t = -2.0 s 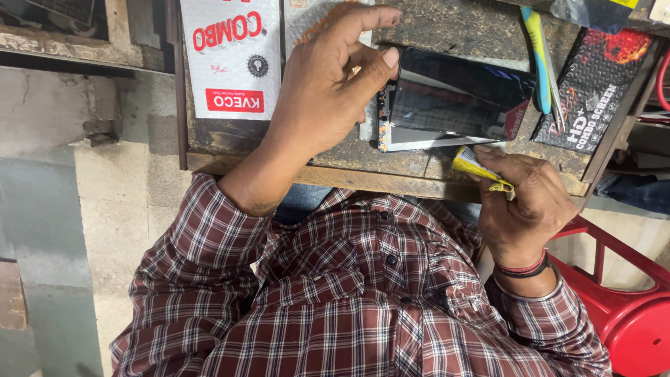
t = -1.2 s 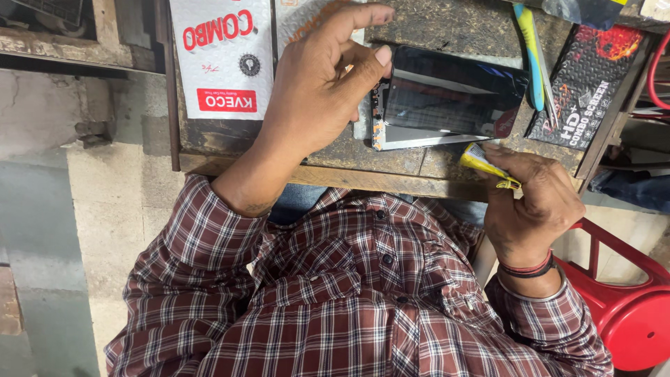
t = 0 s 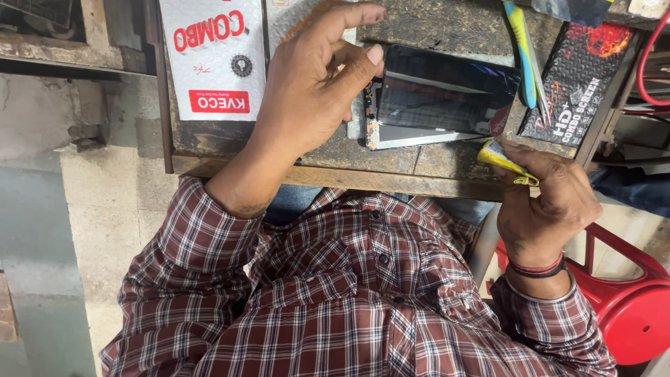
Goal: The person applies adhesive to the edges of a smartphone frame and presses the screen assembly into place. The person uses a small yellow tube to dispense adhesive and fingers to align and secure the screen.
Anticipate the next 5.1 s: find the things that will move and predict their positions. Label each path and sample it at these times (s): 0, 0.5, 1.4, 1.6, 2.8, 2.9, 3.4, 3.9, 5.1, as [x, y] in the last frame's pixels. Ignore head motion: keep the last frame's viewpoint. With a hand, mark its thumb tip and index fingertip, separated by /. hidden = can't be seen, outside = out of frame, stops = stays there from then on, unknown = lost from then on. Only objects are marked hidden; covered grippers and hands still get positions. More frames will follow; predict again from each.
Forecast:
yellow adhesive tube: [502, 162] [511, 159] [524, 159] [526, 159] [521, 136] stops
black smartphone screen assembly: [447, 91] [445, 90] [445, 91] [445, 90] [438, 87] [438, 87] [428, 79] [422, 72] [415, 65]
left hand: [379, 54]/[375, 10] [379, 53]/[375, 9] [378, 51]/[376, 10] [379, 51]/[376, 10] [372, 49]/[370, 9] [371, 48]/[370, 7] [373, 43]/[368, 4] [372, 39]/[364, 3] [365, 35]/outside
right hand: [507, 164]/[512, 156] [516, 161]/[521, 155] [525, 164]/[532, 154] [524, 163]/[533, 155] [505, 167]/[522, 163] [479, 167]/[488, 167] [398, 149]/[382, 128] [381, 137]/[362, 127] [386, 136]/[363, 124]

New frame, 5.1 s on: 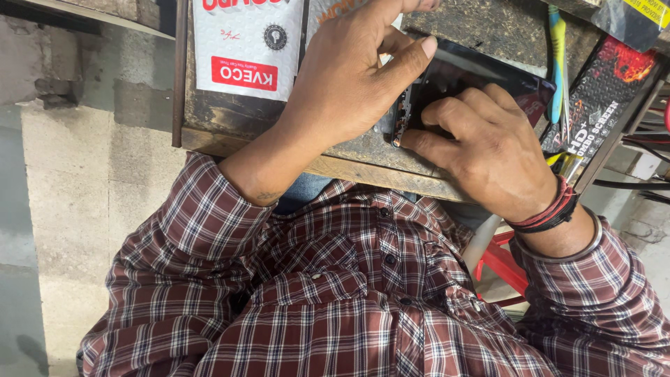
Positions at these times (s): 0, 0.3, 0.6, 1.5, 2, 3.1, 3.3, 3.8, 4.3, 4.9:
left hand: [432, 44]/outside [433, 42]/outside [435, 46]/outside [438, 43]/outside [443, 39]/outside [443, 39]/outside [443, 39]/outside [441, 42]/outside [442, 40]/outside [444, 38]/outside

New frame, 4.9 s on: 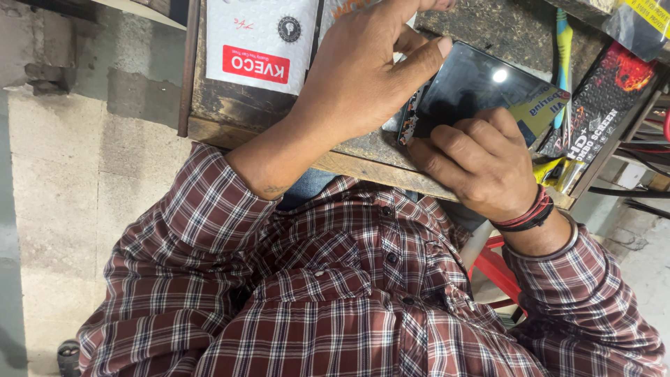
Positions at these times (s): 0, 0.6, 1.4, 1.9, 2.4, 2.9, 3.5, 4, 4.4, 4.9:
black smartphone screen assembly: [490, 94] [491, 88] [481, 86] [480, 86] [482, 84] [481, 76] [483, 73] [482, 74] stops
left hand: [456, 39]/outside [454, 39]/outside [451, 33]/outside [450, 33]/outside [444, 33]/outside [449, 28]/outside [446, 27]/outside [450, 26]/outside [445, 26]/outside [442, 23]/outside
right hand: [428, 156]/[412, 144] [427, 148]/[412, 131] [426, 158]/[415, 138] [422, 158]/[413, 140] [433, 153]/[418, 134] [427, 144]/[410, 127] [426, 137]/[413, 123] [432, 143]/[414, 122] [420, 137]/[417, 127] [414, 134]/[424, 123]

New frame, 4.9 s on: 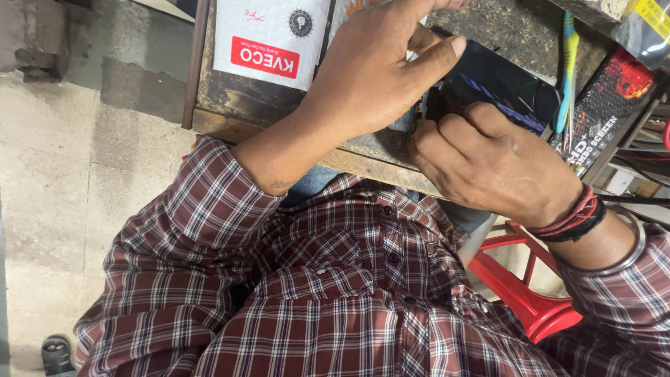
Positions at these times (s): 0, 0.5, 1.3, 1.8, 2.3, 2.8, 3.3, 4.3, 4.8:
black smartphone screen assembly: [496, 92] [495, 90] [498, 91] [497, 92] [495, 91] [490, 93] [490, 90] [489, 83] [485, 82]
left hand: [463, 41]/outside [465, 37]/outside [476, 36]/outside [474, 38]/outside [469, 40]/outside [465, 40]/outside [461, 39]/outside [461, 31]/outside [462, 28]/outside
right hand: [426, 149]/[437, 139] [445, 148]/[436, 136] [463, 152]/[441, 138] [461, 152]/[446, 141] [464, 155]/[448, 142] [468, 157]/[447, 140] [454, 163]/[421, 144] [441, 159]/[417, 135] [451, 134]/[417, 120]

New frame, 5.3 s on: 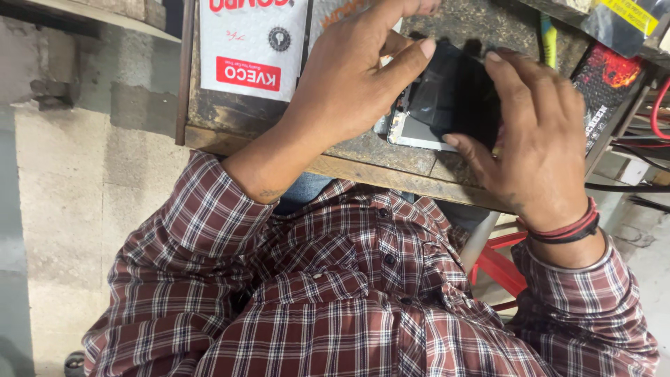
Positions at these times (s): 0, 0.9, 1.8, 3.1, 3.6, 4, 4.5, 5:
black smartphone screen assembly: [466, 94] [491, 92] stops
left hand: [434, 45]/outside [415, 139]/[435, 24] [384, 156]/[412, 49] [355, 49]/[366, 30] [413, 137]/[410, 123] [411, 133]/[406, 117] [410, 130]/[404, 113] [412, 129]/[406, 111]
right hand: [450, 137]/[498, 58] [550, 165]/[581, 147] [573, 163]/[596, 147] [501, 174]/[511, 170] [446, 164]/[449, 150] [434, 166]/[430, 145] [426, 158]/[428, 138] [423, 159]/[426, 143]

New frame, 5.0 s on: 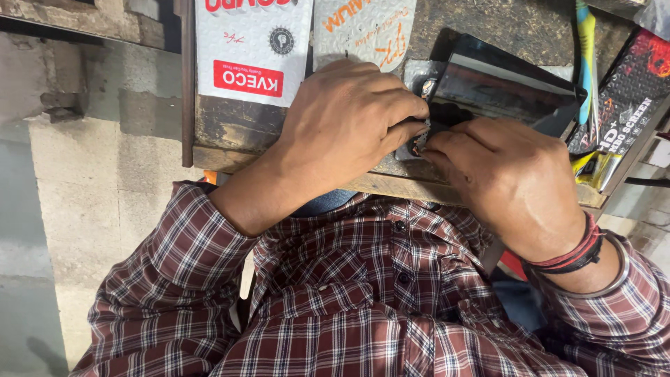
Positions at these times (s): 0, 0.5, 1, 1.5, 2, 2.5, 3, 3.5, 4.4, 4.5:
right hand: [432, 163]/[436, 146] [435, 158]/[434, 144] [438, 157]/[432, 143] [440, 156]/[436, 142] [440, 152]/[435, 140] [445, 157]/[439, 144] [442, 152]/[438, 137] [441, 150]/[438, 134] [437, 146]/[437, 131] [437, 145]/[436, 131]

